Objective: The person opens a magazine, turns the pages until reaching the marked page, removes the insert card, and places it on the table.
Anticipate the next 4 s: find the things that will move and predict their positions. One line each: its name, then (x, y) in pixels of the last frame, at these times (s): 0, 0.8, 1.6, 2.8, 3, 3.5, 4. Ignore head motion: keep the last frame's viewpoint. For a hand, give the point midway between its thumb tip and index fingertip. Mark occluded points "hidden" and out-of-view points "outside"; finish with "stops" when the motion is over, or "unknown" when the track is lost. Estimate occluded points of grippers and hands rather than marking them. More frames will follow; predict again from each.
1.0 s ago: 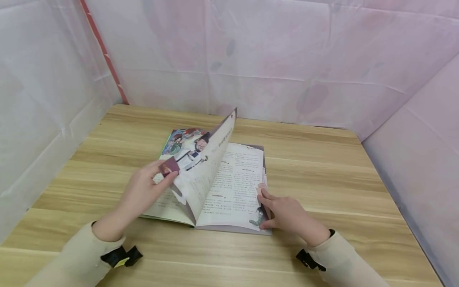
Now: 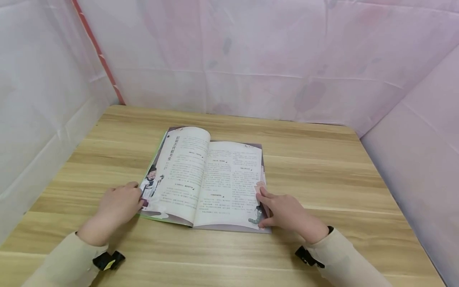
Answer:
left hand: (142, 204) (147, 197) (200, 203) (214, 223) (213, 220) (215, 214) (210, 212)
right hand: (262, 212) (262, 212) (262, 212) (260, 208) (258, 204) (268, 192) (261, 213)

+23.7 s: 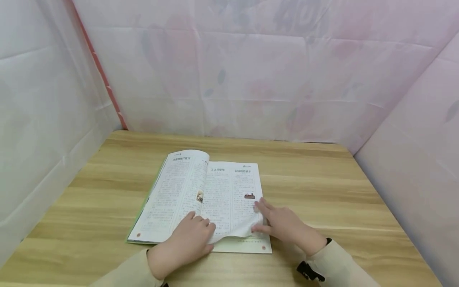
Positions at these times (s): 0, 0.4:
left hand: (215, 243) (216, 231)

